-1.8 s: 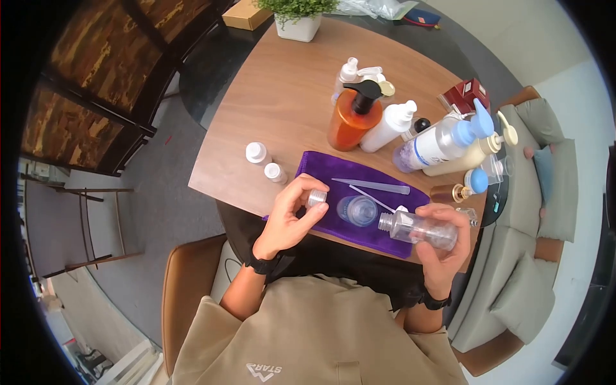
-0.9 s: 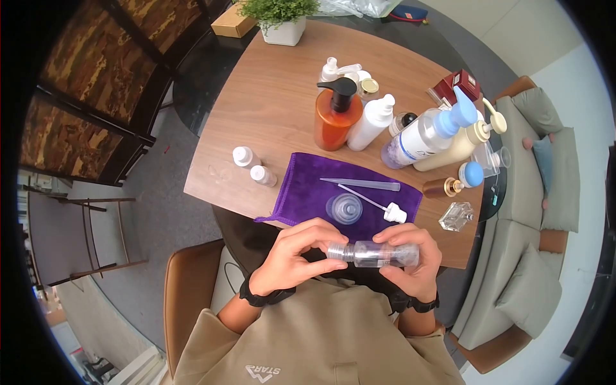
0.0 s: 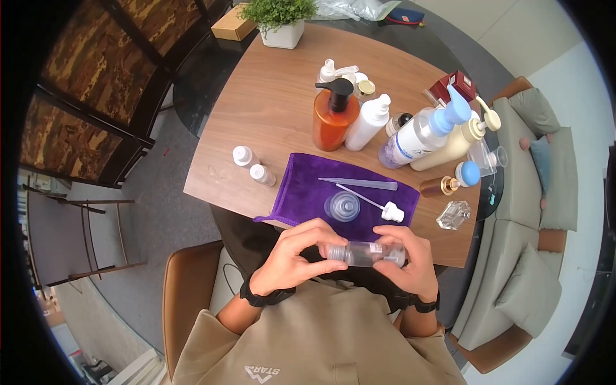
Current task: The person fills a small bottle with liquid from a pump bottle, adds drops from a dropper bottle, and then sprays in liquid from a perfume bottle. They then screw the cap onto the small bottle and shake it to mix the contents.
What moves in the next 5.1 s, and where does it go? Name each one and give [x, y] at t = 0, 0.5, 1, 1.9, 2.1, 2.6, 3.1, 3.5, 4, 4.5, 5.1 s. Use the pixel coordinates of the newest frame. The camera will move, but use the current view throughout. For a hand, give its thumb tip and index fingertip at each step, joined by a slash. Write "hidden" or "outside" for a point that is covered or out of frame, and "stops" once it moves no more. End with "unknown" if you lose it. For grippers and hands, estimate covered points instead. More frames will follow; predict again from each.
clear plastic bottle: [371, 254] [371, 252] [370, 248] [361, 257] [360, 256] [356, 258] [355, 259] [348, 257] [324, 246] [306, 247] [224, 180]
ribbed translucent screw cap: [336, 252] [339, 250] [341, 245] [335, 248] [334, 248] [330, 247] [330, 247] [327, 244] [313, 225] [283, 223] [207, 175]
left hand: [344, 266]/[344, 242] [347, 267]/[344, 242] [347, 259]/[348, 234] [342, 258]/[338, 242] [340, 259]/[335, 244] [338, 254]/[334, 243] [339, 254]/[333, 243] [336, 250]/[331, 239] [317, 232]/[314, 215] [286, 227]/[282, 210] [210, 181]/[194, 162]
right hand: [373, 270]/[377, 234] [373, 268]/[377, 228] [371, 262]/[376, 224] [364, 269]/[355, 245] [361, 270]/[355, 244] [352, 280]/[350, 246] [351, 281]/[349, 246] [352, 277]/[349, 249] [351, 271]/[348, 247] [351, 268]/[347, 245] [352, 265]/[348, 244]

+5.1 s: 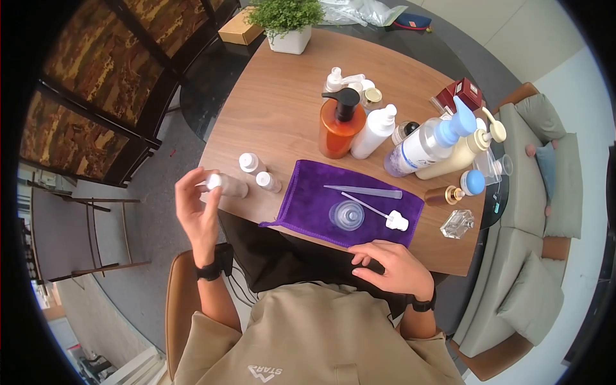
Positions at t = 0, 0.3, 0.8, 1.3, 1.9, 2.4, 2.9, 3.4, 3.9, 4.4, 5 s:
slim clear bottle with pink flowers: [269, 182] [269, 182] [269, 182] [272, 193] [323, 278] [341, 278] [343, 274] [358, 283] [362, 265] [396, 238] [400, 215]
small translucent screw cap: [263, 178] [263, 178] [263, 178] [283, 216] [312, 264] [320, 272] [330, 274] [334, 281] hidden hidden [314, 231]
left hand: [216, 187]/[200, 168] [226, 187]/[207, 164] [236, 206]/[223, 180] [272, 201]/[275, 184] [317, 274]/[327, 259] [333, 284]/[329, 263] [336, 282]/[337, 269] [339, 289]/[337, 279] [317, 263]/[319, 261] [311, 216]/[319, 222] [315, 209]/[317, 227]
right hand: [355, 273]/[352, 252] [356, 272]/[354, 251] [357, 273]/[354, 252] [358, 271]/[356, 253] [344, 292]/[325, 273] [340, 294]/[344, 276] [353, 282]/[345, 270] [361, 292]/[367, 281] [362, 282]/[373, 270] [414, 247]/[415, 226] [426, 209]/[416, 190]

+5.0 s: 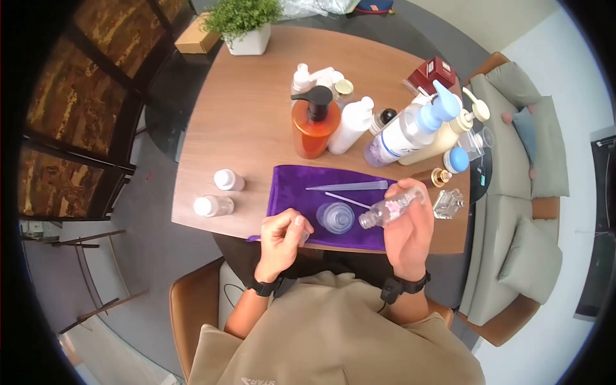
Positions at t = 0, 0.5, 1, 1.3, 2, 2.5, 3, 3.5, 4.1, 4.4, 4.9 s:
slim clear bottle with pink flowers: [390, 208] [386, 208] [385, 211] [384, 211] [383, 215] [379, 218] stops
left hand: [301, 215]/[306, 232] [307, 220]/[310, 232] [311, 221]/[310, 233] [315, 223]/[314, 230] stops
right hand: [416, 198]/[402, 180] [406, 203]/[399, 181] [405, 209]/[403, 185] [403, 211]/[404, 184] [389, 224]/[404, 190] [378, 230]/[396, 195] [371, 232]/[390, 196] [368, 233]/[389, 195] [370, 235]/[392, 196] stops

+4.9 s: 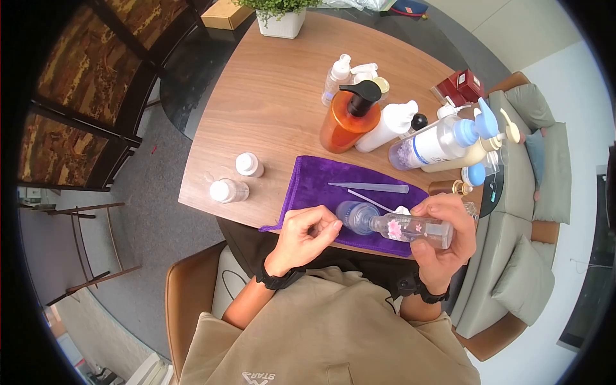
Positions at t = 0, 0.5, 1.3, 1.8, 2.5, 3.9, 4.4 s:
slim clear bottle with pink flowers: [412, 229] [412, 229] [413, 230] [411, 227] [408, 248] [366, 281] [355, 293]
small translucent screw cap: hidden hidden hidden hidden [334, 227] [333, 279] [327, 290]
left hand: [338, 223]/[333, 228] [340, 223]/[333, 227] [337, 223]/[334, 228] [337, 223]/[334, 228] [336, 230]/[340, 218] [338, 287]/[337, 271] [332, 300]/[330, 284]
right hand: [403, 242]/[429, 207] [404, 241]/[430, 207] [404, 240]/[430, 207] [407, 236]/[430, 206] [409, 263]/[431, 228] [363, 289]/[372, 267] [345, 304]/[356, 281]

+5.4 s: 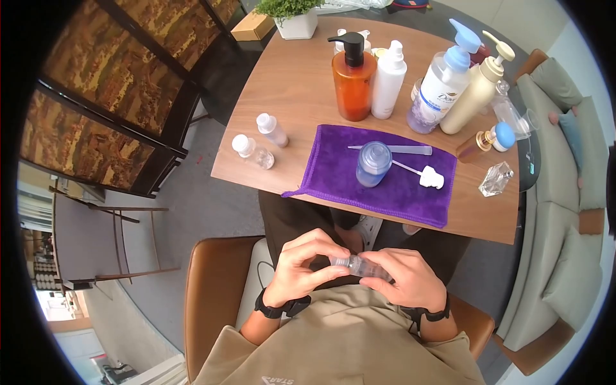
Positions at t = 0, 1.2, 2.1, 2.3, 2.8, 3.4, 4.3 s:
slim clear bottle with pink flowers: [367, 269] [323, 199] [300, 194] [278, 190] [298, 183] [279, 170] [259, 158]
small translucent screw cap: [340, 262] [289, 204] [268, 198] [244, 193] [266, 189] hidden hidden
left hand: [346, 272]/[344, 254] [291, 210]/[280, 191] [267, 199]/[263, 187] [249, 193]/[247, 180] [267, 193]/[264, 179] [282, 185]/[270, 169] [280, 171]/[272, 154]
right hand: [362, 285]/[364, 257] [413, 291]/[414, 274] [438, 302]/[441, 282] [467, 310]/[472, 293] [406, 285]/[405, 264] [376, 246]/[366, 224] [266, 123]/[263, 115]

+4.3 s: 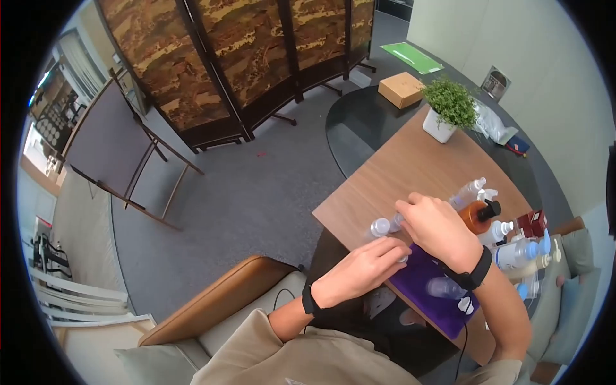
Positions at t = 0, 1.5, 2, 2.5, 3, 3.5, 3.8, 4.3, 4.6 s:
slim clear bottle with pink flowers: [403, 257] [426, 234] stops
frosted small bottle: [397, 222] [419, 336] [403, 335] [405, 338] [413, 327] [422, 323] [421, 337] [461, 325] [467, 316]
frosted white bottle cap: hidden [441, 337] [427, 338] [426, 341] hidden hidden hidden hidden hidden
left hand: [403, 268]/[408, 255] [424, 355]/[436, 328] [410, 351]/[417, 335] [413, 351]/[418, 336] [422, 343]/[437, 321] [438, 334]/[447, 310] [432, 343]/[447, 316] [375, 349]/[375, 344] [361, 344]/[368, 339]
right hand: [408, 223]/[409, 215] [434, 345]/[446, 333] [422, 350]/[432, 338] [419, 349]/[430, 333] [445, 343]/[447, 339] [423, 326]/[432, 316] [415, 334]/[429, 319] [446, 330]/[461, 314] [455, 327]/[467, 311]

